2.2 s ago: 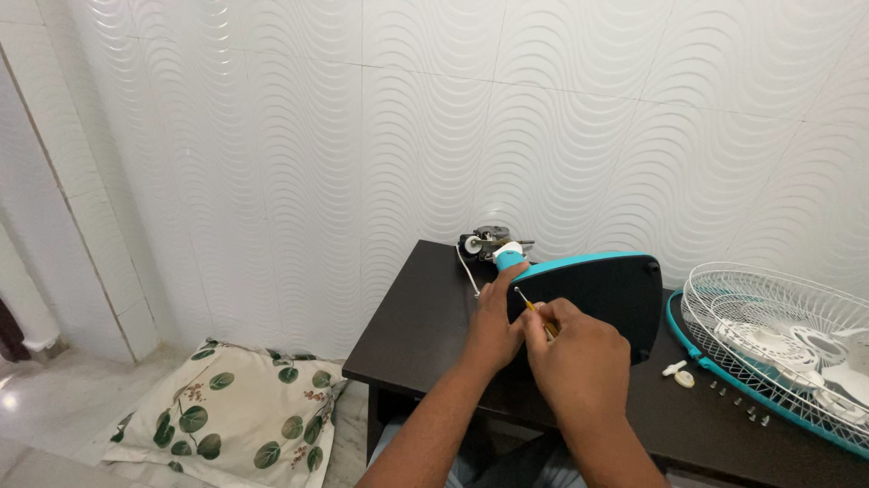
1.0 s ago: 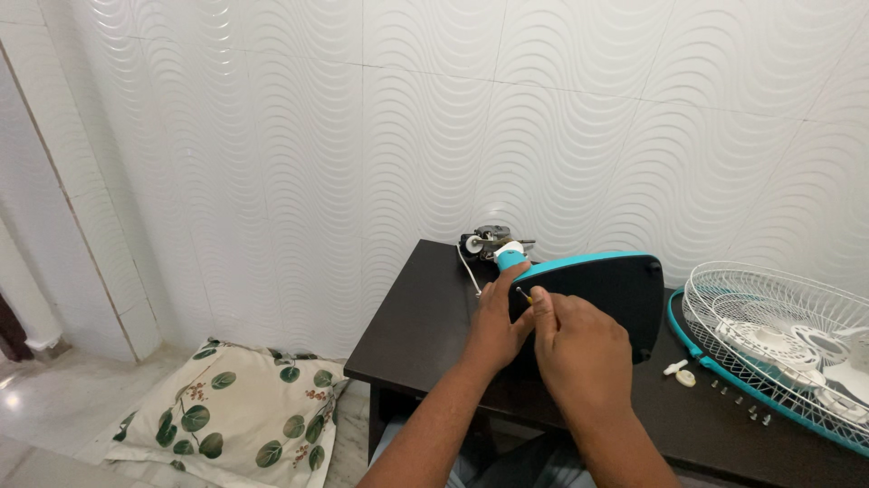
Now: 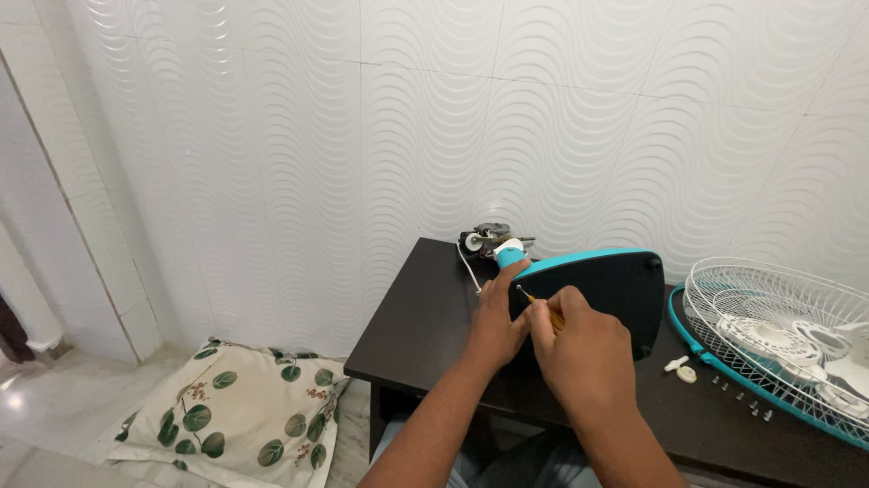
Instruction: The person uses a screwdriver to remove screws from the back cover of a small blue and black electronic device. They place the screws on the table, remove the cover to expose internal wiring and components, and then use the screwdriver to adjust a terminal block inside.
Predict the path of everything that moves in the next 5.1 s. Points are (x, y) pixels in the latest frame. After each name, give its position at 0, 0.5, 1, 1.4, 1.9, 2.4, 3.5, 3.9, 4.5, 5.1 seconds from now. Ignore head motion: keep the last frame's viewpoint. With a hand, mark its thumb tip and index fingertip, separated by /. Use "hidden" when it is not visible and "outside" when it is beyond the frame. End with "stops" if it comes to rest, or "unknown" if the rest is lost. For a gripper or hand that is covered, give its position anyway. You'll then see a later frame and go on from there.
yellow-handled screwdriver: (547, 312) (548, 312) (548, 313) (539, 318) (561, 299) (557, 272) (546, 265) (549, 267) (564, 273) (655, 360)
right hand: (535, 305)/(550, 316) (538, 302)/(548, 311) (536, 309)/(547, 319) (516, 312)/(538, 293) (541, 308)/(538, 286) (513, 294)/(530, 291) (517, 291)/(522, 289) (517, 293)/(522, 283) (530, 295)/(534, 281) (620, 370)/(624, 374)

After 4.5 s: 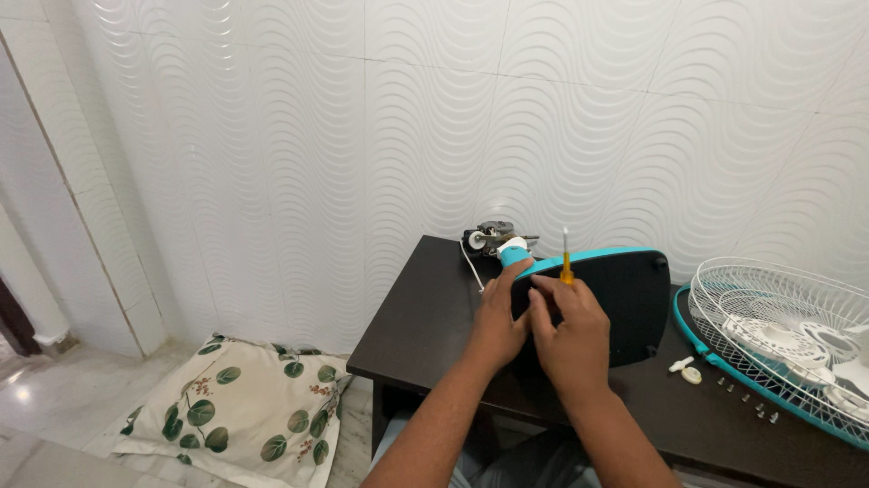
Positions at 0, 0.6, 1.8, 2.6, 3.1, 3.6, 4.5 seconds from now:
yellow-handled screwdriver: (568, 272) (659, 362) (629, 386) stops
left hand: (538, 308)/(530, 259) (547, 306)/(525, 258) (547, 307)/(517, 257) (546, 311)/(507, 260) (543, 310)/(507, 260) (543, 310)/(508, 260) (537, 305)/(500, 263)
right hand: (534, 295)/(538, 280) (623, 371)/(627, 376) (779, 427)/(781, 430) (790, 432)/(794, 430) (783, 430)/(790, 430) (785, 434)/(789, 430) (792, 432)/(809, 459)

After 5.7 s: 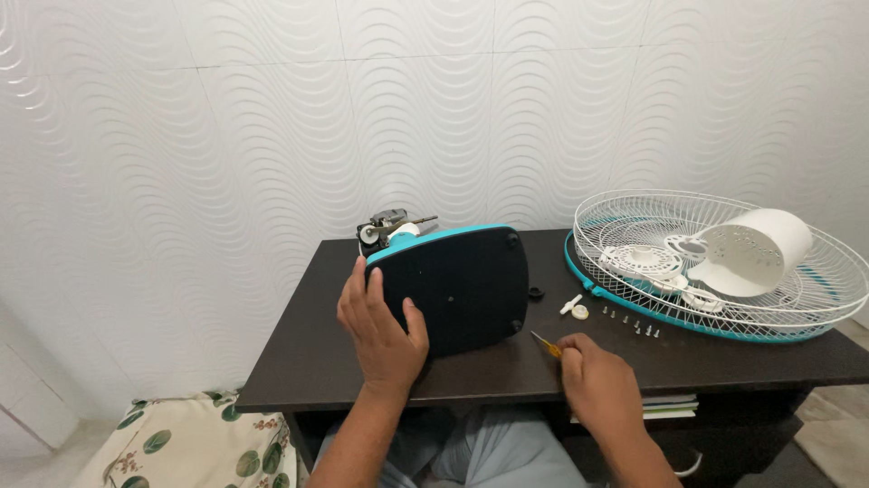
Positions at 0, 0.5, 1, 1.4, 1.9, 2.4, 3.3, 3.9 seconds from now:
yellow-handled screwdriver: (553, 348) (552, 349) (552, 354) (540, 347) (537, 344) (535, 343) (527, 341) (530, 347)
small silver screw: (516, 324) (516, 324) (516, 324) (493, 340) (490, 342) (492, 342) (474, 348) (472, 347)
left hand: (407, 301)/(376, 270) (503, 268)/(494, 218) (517, 275)/(498, 238) stops
right hand: (571, 348)/(564, 344) (563, 346)/(562, 360) (550, 353)/(564, 358) (546, 347)/(551, 351) (549, 343)/(552, 351) (542, 342)/(542, 359) (523, 344)/(530, 342) (523, 347)/(535, 338)

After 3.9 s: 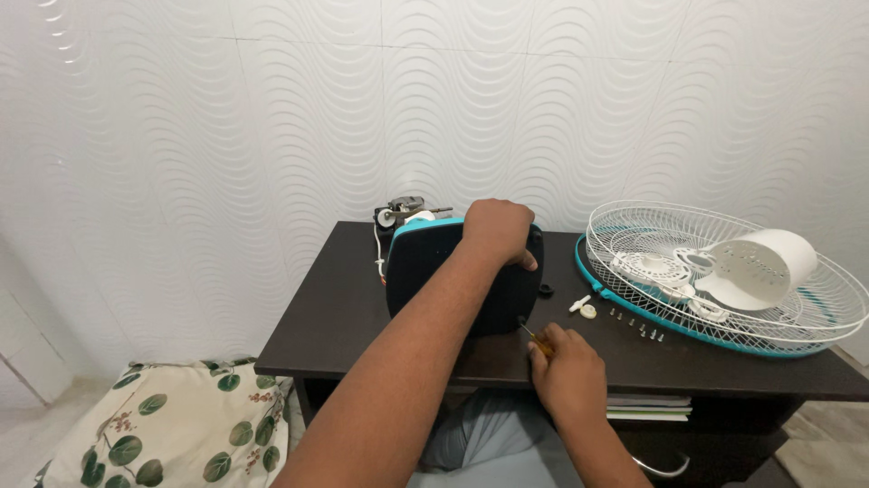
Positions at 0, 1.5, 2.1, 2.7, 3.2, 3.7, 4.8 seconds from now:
right hand: (533, 346)/(544, 338) (537, 347)/(543, 342) (534, 354)/(539, 338) (537, 348)/(541, 336) (552, 345)/(558, 342) (548, 333)/(550, 339) (538, 343)/(549, 343)

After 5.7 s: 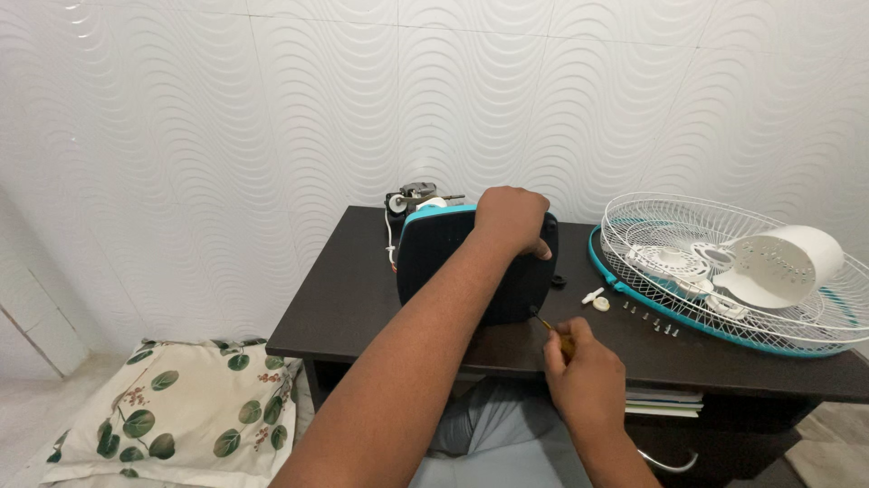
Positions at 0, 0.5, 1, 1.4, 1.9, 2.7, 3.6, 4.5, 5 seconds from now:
right hand: (552, 338)/(562, 336) (551, 334)/(563, 338) (553, 333)/(564, 332) (549, 328)/(566, 330) (548, 334)/(561, 338) (548, 342)/(553, 329) (555, 348)/(553, 334) (550, 342)/(551, 323) (534, 326)/(552, 315)

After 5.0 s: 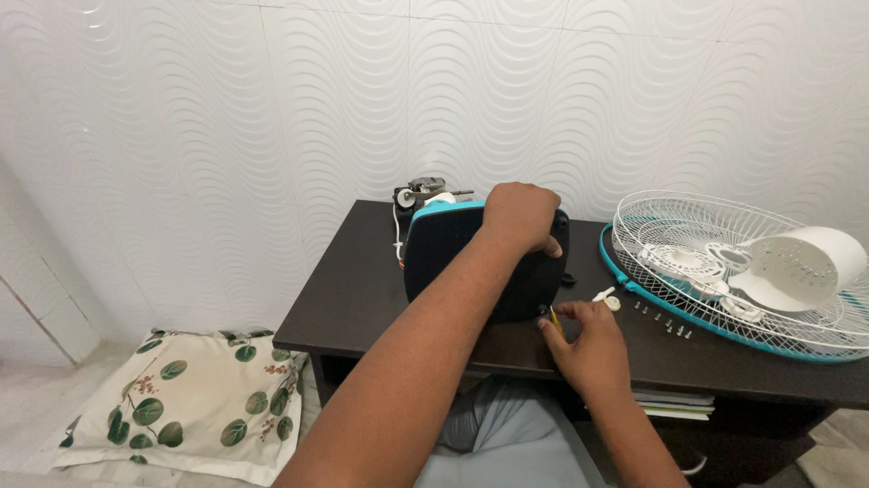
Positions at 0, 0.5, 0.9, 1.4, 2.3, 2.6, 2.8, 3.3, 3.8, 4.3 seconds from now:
small silver screw: (543, 310) (542, 314) (543, 316) (544, 319) (541, 319) (539, 322) (538, 321) (536, 321) (541, 319) (575, 298)
left hand: (553, 259)/(539, 223) (555, 261)/(539, 223) (557, 260)/(549, 211) (534, 285)/(550, 264) (532, 321)/(536, 325) (530, 324)/(536, 328) (526, 323)/(535, 331) (538, 318)/(529, 335) (536, 316)/(528, 336) (530, 319)/(529, 322)
right hand: (542, 324)/(561, 313) (539, 318)/(550, 313) (540, 321)/(555, 321) (546, 324)/(553, 320) (543, 328)/(552, 316) (540, 331)/(549, 320) (538, 331)/(543, 319) (538, 330)/(540, 322) (540, 327)/(545, 307) (578, 304)/(577, 298)

